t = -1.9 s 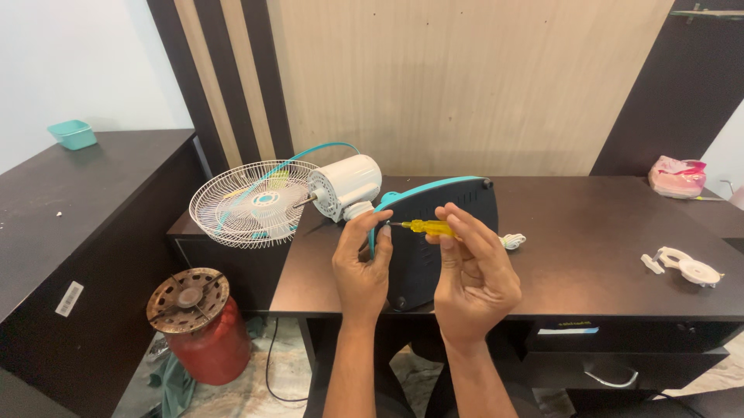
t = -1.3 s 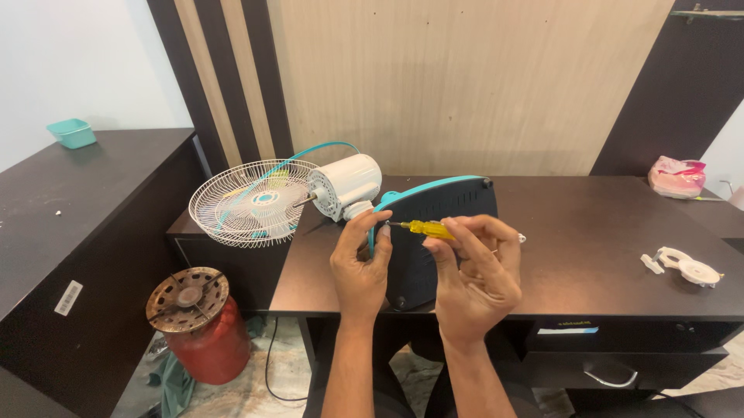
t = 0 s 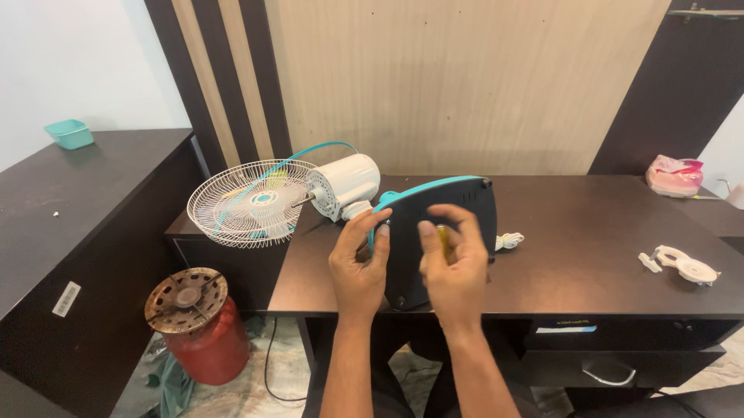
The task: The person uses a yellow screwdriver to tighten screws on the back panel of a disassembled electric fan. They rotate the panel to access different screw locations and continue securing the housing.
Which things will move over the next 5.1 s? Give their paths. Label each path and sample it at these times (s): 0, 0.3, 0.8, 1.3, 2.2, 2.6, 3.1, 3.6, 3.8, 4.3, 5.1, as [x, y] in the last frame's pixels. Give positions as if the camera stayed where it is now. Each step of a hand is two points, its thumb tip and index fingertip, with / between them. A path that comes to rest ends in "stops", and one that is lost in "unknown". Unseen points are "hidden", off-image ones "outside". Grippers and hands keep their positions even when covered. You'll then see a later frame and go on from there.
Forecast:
yellow screwdriver: [443, 238] [421, 249] [408, 244] [392, 234] [438, 232] [437, 235] [427, 240] [436, 241] [448, 286] [420, 301] [416, 302]
right hand: [424, 228]/[429, 215] [400, 232]/[399, 223] [390, 231]/[398, 220] [384, 234]/[392, 221] [454, 234]/[454, 226] [447, 238]/[450, 229] [429, 252]/[444, 225] [456, 244]/[470, 222] [470, 241]/[455, 237] [417, 253]/[398, 246] [411, 252]/[392, 249]

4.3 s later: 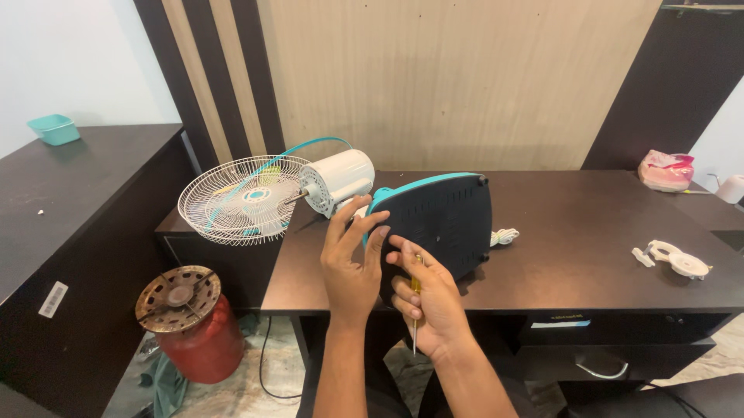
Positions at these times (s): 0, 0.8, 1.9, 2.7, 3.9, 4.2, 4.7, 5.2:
yellow screwdriver: [415, 296] [411, 297] [446, 233] [436, 232] [425, 233] [420, 233] [422, 234] [439, 274]
right hand: [411, 247]/[392, 241] [406, 247]/[386, 244] [464, 235]/[468, 231] [448, 237]/[455, 230] [443, 244]/[451, 220] [429, 246]/[437, 227] [439, 247]/[447, 230] [471, 242]/[457, 228]

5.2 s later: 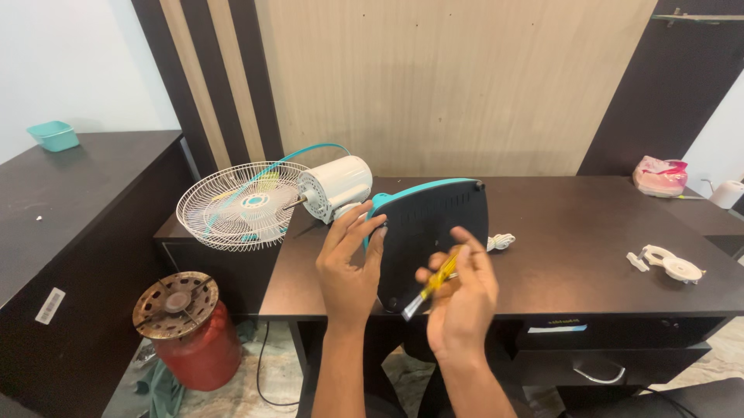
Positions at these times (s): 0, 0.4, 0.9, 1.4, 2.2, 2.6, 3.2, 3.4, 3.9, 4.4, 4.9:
yellow screwdriver: [437, 279] [421, 297] [421, 295] [457, 264] [478, 263] [650, 239] outside outside outside [540, 196] [458, 252]
small black rubber foot: [384, 224] [387, 228] [409, 241] [433, 235] [454, 262] [619, 239] outside stops
left hand: [384, 229]/[382, 216] [385, 233]/[386, 219] [395, 241]/[404, 233] [423, 244]/[425, 231] [444, 265]/[446, 258] [449, 262]/[449, 254] [419, 242]/[414, 238] [421, 243]/[416, 239] [391, 227]/[383, 223] [401, 242]/[377, 205] [407, 275]/[373, 224]
right hand: [469, 247]/[455, 233] [424, 248]/[401, 245] [428, 243]/[399, 236] [438, 244]/[432, 232] [457, 252]/[449, 258] [622, 238]/[629, 235] outside [743, 281]/outside outside [556, 170]/[540, 181] [474, 225]/[457, 246]

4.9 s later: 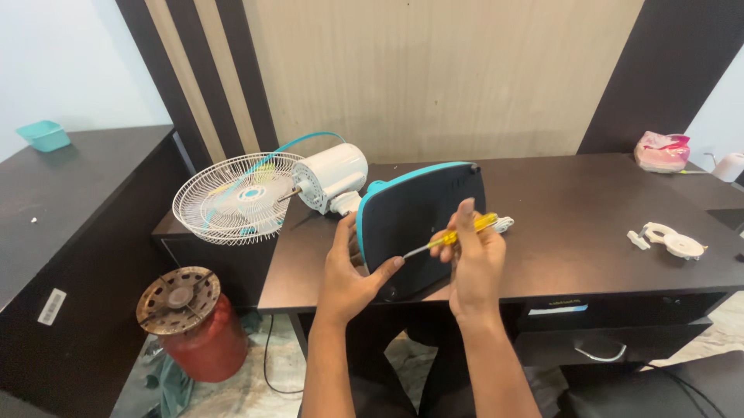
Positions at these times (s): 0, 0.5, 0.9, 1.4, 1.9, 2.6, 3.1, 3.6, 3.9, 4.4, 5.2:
yellow screwdriver: [453, 236] [485, 230] [488, 233] [493, 236] [485, 228] [461, 233] [466, 242] [427, 263] [421, 260] [419, 263] [423, 258]
white and teal table fan with black base: [409, 212] [409, 212] [410, 210] [407, 207] [404, 202] [400, 190] stops
left hand: [403, 261]/[366, 210] [402, 273]/[379, 229] [402, 272]/[386, 228] [398, 272]/[388, 232] [392, 264]/[388, 228] [391, 247]/[382, 214] [384, 225]/[378, 208] [390, 226]/[381, 212] [390, 228]/[384, 218] [392, 227]/[386, 220] [380, 219]/[381, 219]
right hand: [469, 207]/[452, 229] [504, 201]/[483, 225] [505, 205]/[487, 226] [512, 211]/[495, 230] [496, 213]/[478, 223] [462, 218]/[460, 227] [494, 229]/[469, 240] [438, 246]/[426, 259] [431, 250]/[422, 258] [420, 255]/[417, 260] [418, 254]/[431, 253]

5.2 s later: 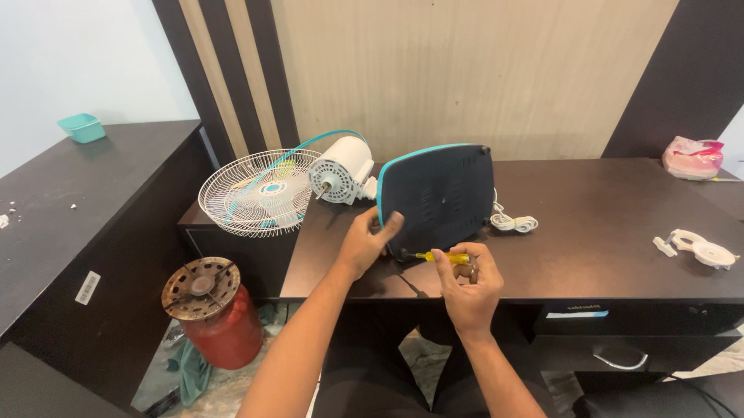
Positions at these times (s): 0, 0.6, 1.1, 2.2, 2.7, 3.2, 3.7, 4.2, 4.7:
yellow screwdriver: [442, 257] [442, 258] [441, 257] [432, 263] [426, 265] [427, 260] [419, 261] stops
left hand: [400, 218]/[400, 218] [376, 203]/[395, 221] [390, 211]/[396, 223] stops
right hand: [437, 252]/[450, 252] [441, 251]/[451, 252] [440, 253]/[452, 253] [427, 263]/[440, 249] [422, 269]/[429, 252] [426, 262]/[438, 252] [419, 266]/[428, 260] [423, 269]/[436, 261] [429, 265]/[427, 258]

